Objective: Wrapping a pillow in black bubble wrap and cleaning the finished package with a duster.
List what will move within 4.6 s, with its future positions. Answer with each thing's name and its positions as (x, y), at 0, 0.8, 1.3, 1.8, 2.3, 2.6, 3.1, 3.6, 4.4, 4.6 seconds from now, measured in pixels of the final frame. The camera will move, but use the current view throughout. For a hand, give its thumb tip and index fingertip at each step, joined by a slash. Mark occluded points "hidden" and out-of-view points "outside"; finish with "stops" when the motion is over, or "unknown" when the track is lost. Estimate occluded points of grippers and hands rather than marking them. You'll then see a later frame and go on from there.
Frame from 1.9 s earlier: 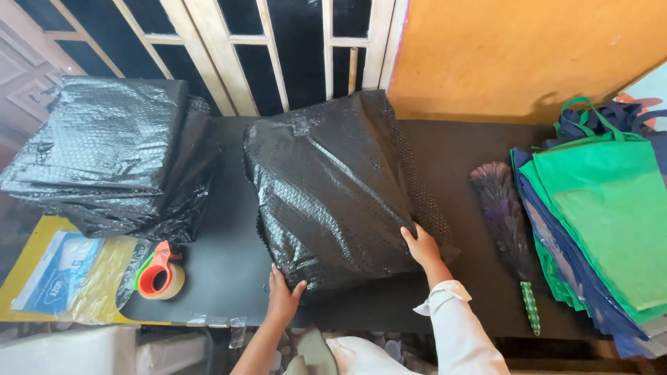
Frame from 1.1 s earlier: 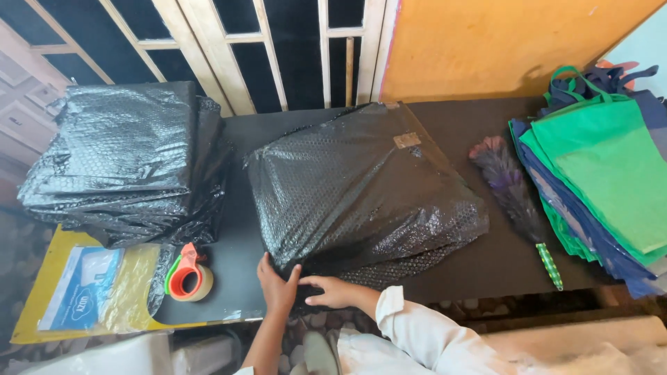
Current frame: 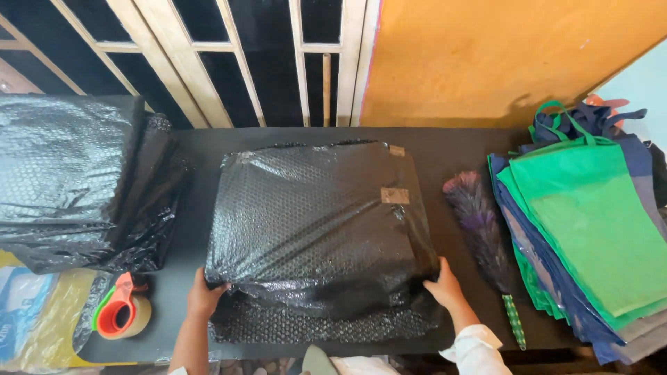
left hand: (228, 284)/(209, 269) (297, 320)/(299, 292) (303, 338)/(299, 288) (308, 326)/(309, 289) (308, 305)/(309, 300) (292, 299)/(297, 298) (315, 338)/(315, 334) (318, 342)/(315, 340) (314, 338)/(313, 333) (312, 318)/(311, 317)
right hand: (427, 282)/(435, 261) (320, 310)/(319, 291) (317, 327)/(322, 292) (370, 311)/(379, 283) (336, 326)/(337, 315) (322, 308)/(327, 302) (326, 312)/(333, 310) (342, 333)/(348, 319) (338, 302)/(339, 287) (328, 332)/(337, 292)

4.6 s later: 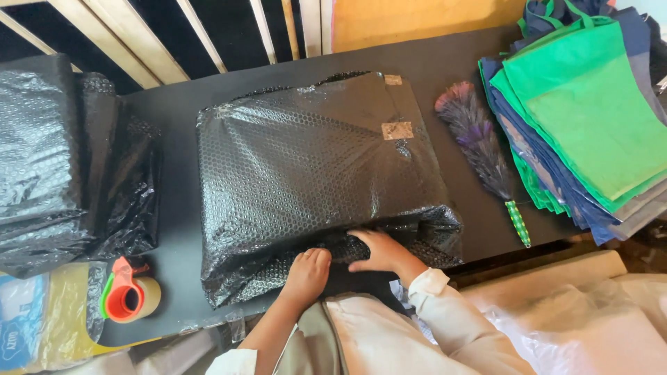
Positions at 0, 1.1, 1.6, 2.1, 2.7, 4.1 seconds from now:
pillow wrapped in black bubble wrap: (323, 180) (322, 168) (323, 166) (322, 167) (317, 166) (316, 170)
left hand: (329, 261)/(327, 261) (328, 227)/(324, 224) (330, 220)/(332, 219) (333, 219)/(333, 218) (179, 351)/(169, 348) (322, 222)/(319, 219)
right hand: (349, 271)/(349, 232) (354, 218)/(358, 214) (354, 218)/(359, 199) (340, 252)/(334, 229) (336, 245)/(319, 224) (346, 215)/(350, 210)

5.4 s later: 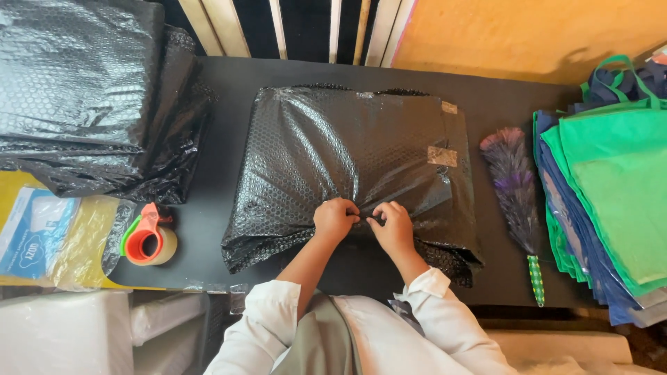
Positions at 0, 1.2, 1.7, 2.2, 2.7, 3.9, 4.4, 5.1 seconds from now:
piece of clear tape: (194, 285) (194, 285) (191, 285) (190, 287) (189, 288) (274, 266) (368, 219) (373, 212)
left hand: (358, 219)/(356, 214) (180, 298)/(173, 292) (192, 294)/(187, 291) (192, 293)/(191, 294) (193, 298)/(193, 301) (276, 275)/(273, 273) (357, 230)/(352, 229) (357, 226)/(351, 227)
right hand: (370, 223)/(377, 216) (364, 248)/(359, 217) (365, 250)/(359, 217) (366, 250)/(359, 217) (366, 249)/(360, 217) (374, 243)/(373, 207) (382, 233)/(385, 201) (367, 226)/(377, 205)

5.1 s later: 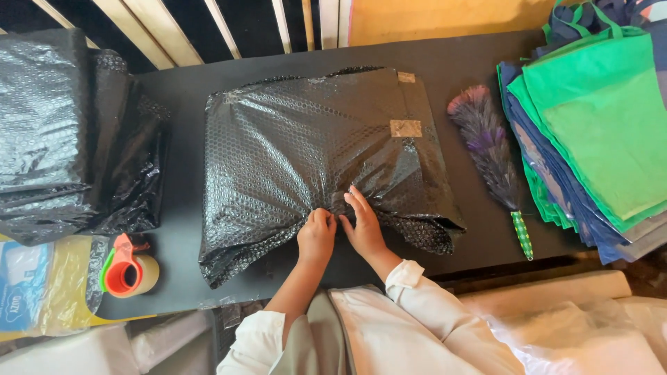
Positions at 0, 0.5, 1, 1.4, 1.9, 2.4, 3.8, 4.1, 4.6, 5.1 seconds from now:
pillow wrapped in black bubble wrap: (325, 158) (327, 157) (328, 157) (328, 159) (335, 149) (340, 141) (337, 144) stops
piece of clear tape: (336, 203) (335, 201) (334, 202) (342, 191) stops
left hand: (332, 217)/(327, 220) (327, 215)/(330, 207) (325, 217)/(329, 197) (286, 226)/(285, 214) (234, 238)/(227, 220) (238, 274)/(231, 256) (269, 247)/(274, 238) (264, 247)/(263, 234) (256, 227)/(250, 227) (258, 221)/(252, 225)
right hand: (341, 215)/(345, 193) (339, 213)/(338, 201) (336, 219)/(335, 198) (368, 221)/(378, 193) (412, 208)/(406, 185) (313, 245)/(297, 224) (258, 258)/(259, 254) (266, 241)/(270, 238) (261, 227)/(261, 223) (273, 243)/(256, 228)

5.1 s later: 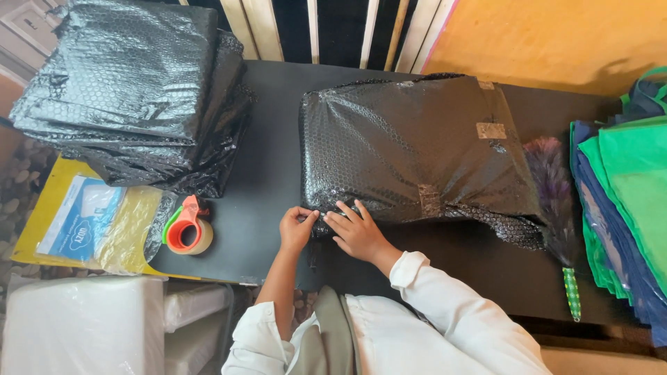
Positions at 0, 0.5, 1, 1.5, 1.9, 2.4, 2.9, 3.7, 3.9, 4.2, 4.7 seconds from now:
piece of clear tape: hidden (250, 282) (250, 282) (250, 284) (250, 286) (243, 304) (291, 255) (321, 217) stops
left hand: (319, 213)/(312, 216) (219, 278)/(215, 278) (247, 290)/(246, 285) (247, 287)/(248, 286) (249, 303)/(249, 302) (229, 319)/(232, 319) (284, 256)/(280, 257) (317, 227)/(316, 229) (317, 227)/(318, 228) (316, 227)/(319, 226) (305, 238)/(314, 235)
right hand: (334, 236)/(325, 218) (336, 234)/(324, 217) (337, 235)/(322, 217) (338, 235)/(322, 218) (338, 235)/(323, 218) (339, 234)/(323, 219) (345, 229)/(327, 207) (341, 224)/(327, 202) (338, 228)/(322, 208) (336, 232)/(320, 218) (336, 232)/(320, 219)

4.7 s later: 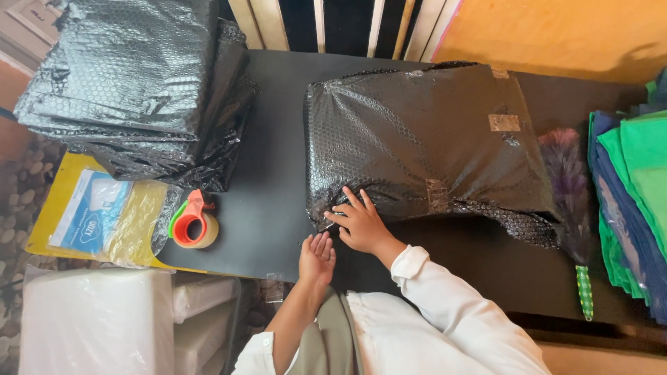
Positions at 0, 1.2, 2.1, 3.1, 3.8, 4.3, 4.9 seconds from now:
pillow wrapped in black bubble wrap: (425, 146) (429, 148) (437, 157) (411, 136) stops
piece of clear tape: (324, 211) (297, 164) stops
left hand: (311, 235)/(320, 232) (334, 231)/(312, 198) (351, 229)/(343, 202) (448, 250)/(479, 225) (451, 266)/(455, 260) (461, 244)/(470, 247) (468, 229)/(480, 216)
right hand: (342, 230)/(326, 217) (342, 236)/(333, 207) (504, 261)/(536, 242) (490, 255)/(494, 248) (484, 261)/(473, 231) (462, 243)/(462, 231) (478, 228)/(471, 226)

